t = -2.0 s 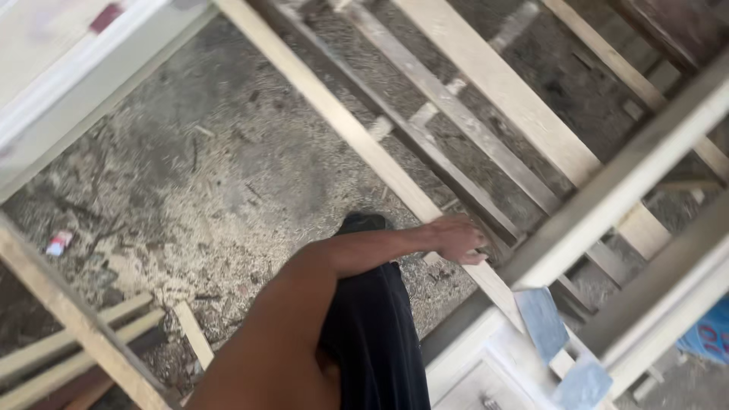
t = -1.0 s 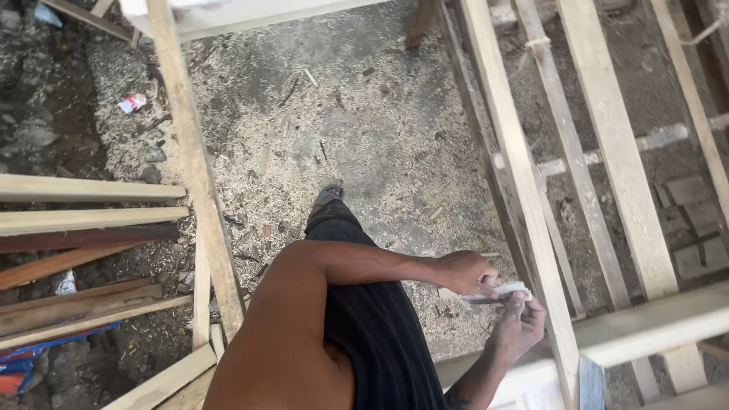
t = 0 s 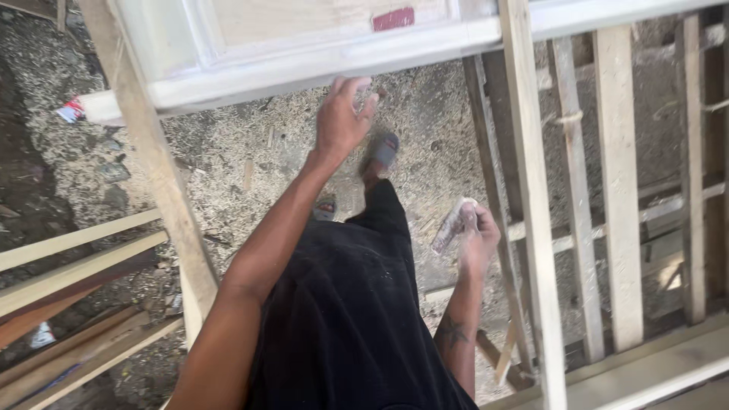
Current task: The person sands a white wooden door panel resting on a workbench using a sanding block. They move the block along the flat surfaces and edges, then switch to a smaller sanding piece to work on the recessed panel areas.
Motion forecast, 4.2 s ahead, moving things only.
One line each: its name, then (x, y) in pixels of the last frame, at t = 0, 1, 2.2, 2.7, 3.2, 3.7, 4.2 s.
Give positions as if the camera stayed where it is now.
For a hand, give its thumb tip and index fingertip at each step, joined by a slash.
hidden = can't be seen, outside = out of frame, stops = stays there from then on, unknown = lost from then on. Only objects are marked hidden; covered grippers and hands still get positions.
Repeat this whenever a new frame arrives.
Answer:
red sandpaper piece: (393, 19) (286, 3) (296, 21) outside outside outside outside
dusty folded sandpaper strip: (452, 227) outside outside outside outside outside outside
left hand: (375, 101)/(367, 83) outside (275, 2)/(279, 3) outside outside outside outside
right hand: (468, 205)/(464, 203) outside (289, 14)/outside outside outside outside outside

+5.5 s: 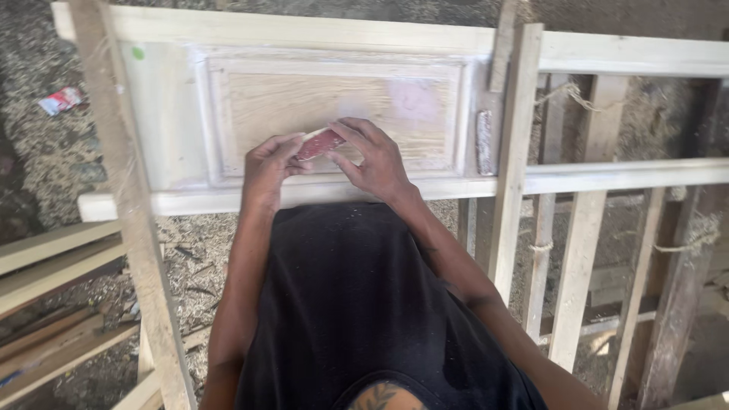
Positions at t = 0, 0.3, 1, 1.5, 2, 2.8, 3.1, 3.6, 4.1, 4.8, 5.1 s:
red sandpaper piece: (320, 143) (210, 106) (184, 113) stops
dusty folded sandpaper strip: (485, 142) (489, 128) (379, 168) (382, 166) (383, 163) (369, 164) (426, 160) (273, 163) (381, 160) (437, 152) (298, 155)
left hand: (296, 138)/(301, 136) (192, 111)/(194, 106) (335, 167)/(332, 157) (372, 173)/(366, 176) (373, 172)/(374, 168) (343, 181)/(353, 170) (407, 178)/(410, 167) (255, 174)/(267, 169) (360, 190)/(365, 184) (416, 173)/(423, 171) (287, 180)/(295, 169)
right hand: (332, 155)/(333, 125) (472, 125)/(484, 116) (383, 176)/(381, 165) (392, 174)/(391, 168) (392, 168)/(390, 165) (385, 176)/(367, 164) (436, 175)/(424, 162) (285, 182)/(277, 169) (394, 171)/(377, 163) (439, 163)/(426, 157) (324, 175)/(308, 165)

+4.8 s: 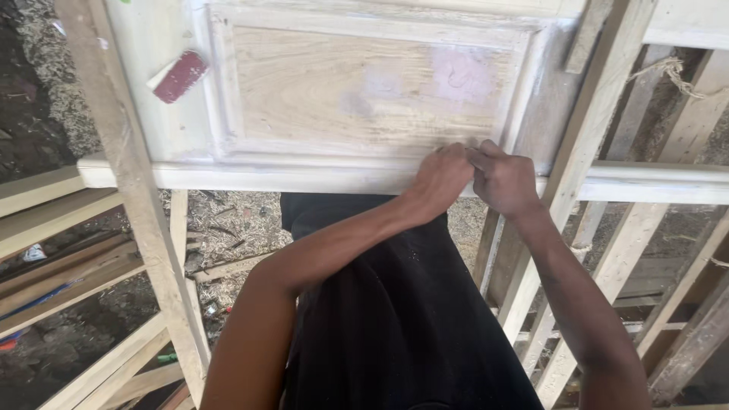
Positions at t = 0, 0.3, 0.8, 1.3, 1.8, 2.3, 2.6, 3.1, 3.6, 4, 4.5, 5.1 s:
dusty folded sandpaper strip: (473, 155) (307, 147) (426, 155) (386, 155) (324, 144) (457, 154) (380, 147) (478, 156) (296, 143) (472, 154) (338, 150) (278, 147)
left hand: (445, 171)/(453, 170) (294, 169)/(304, 157) (401, 167)/(406, 161) (362, 170)/(370, 164) (305, 168)/(313, 158) (452, 181)/(443, 166) (376, 171)/(375, 158) (480, 175)/(470, 171) (304, 162)/(304, 157) (464, 176)/(454, 176) (354, 169)/(346, 167) (288, 174)/(286, 160)
right hand: (474, 164)/(459, 155) (336, 165)/(320, 152) (440, 163)/(421, 154) (405, 171)/(388, 157) (329, 171)/(334, 157) (445, 177)/(448, 158) (367, 175)/(370, 167) (474, 172)/(472, 168) (302, 174)/(305, 162) (461, 168)/(463, 168) (348, 171)/(351, 167) (282, 185)/(284, 166)

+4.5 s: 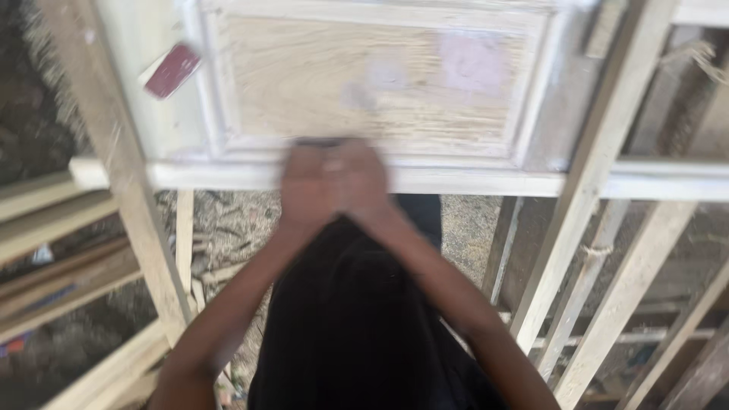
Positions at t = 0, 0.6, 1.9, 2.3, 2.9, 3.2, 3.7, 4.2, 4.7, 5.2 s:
dusty folded sandpaper strip: (325, 142) (260, 140) (483, 170) hidden hidden hidden (312, 157) (476, 166) (284, 165) (381, 158)
left hand: (342, 163)/(334, 161) (271, 169)/(269, 154) (485, 200)/(477, 183) (365, 158)/(354, 148) (382, 170)/(371, 152) (388, 159)/(372, 150) (364, 181)/(356, 166) (472, 209)/(470, 183) (340, 160)/(325, 148) (381, 189)/(378, 163)
right hand: (336, 165)/(339, 160) (266, 181)/(267, 161) (456, 192)/(466, 173) (303, 186)/(304, 168) (336, 191)/(331, 175) (350, 195)/(348, 174) (326, 197)/(324, 176) (454, 201)/(462, 175) (293, 202)/(284, 178) (368, 192)/(372, 172)

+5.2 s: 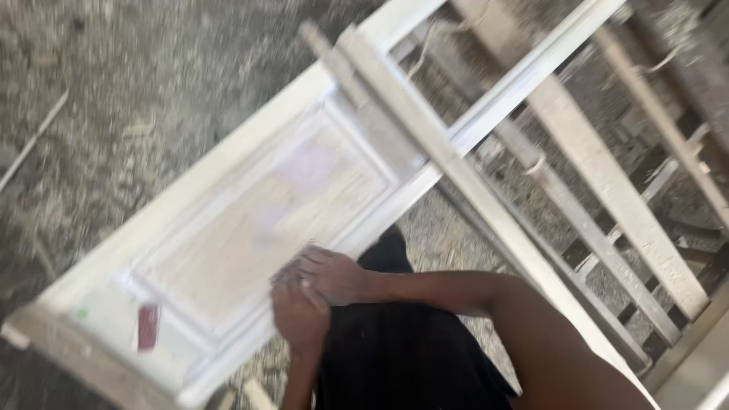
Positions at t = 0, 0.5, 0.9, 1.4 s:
dusty folded sandpaper strip: (290, 266) (348, 213) (242, 299) (327, 228)
left hand: (303, 285)/(290, 271) (369, 229)/(356, 220) (256, 321)/(244, 307) (346, 251)/(332, 244)
right hand: (302, 292)/(296, 277) (363, 238)/(349, 219) (264, 326)/(261, 314) (340, 253)/(328, 239)

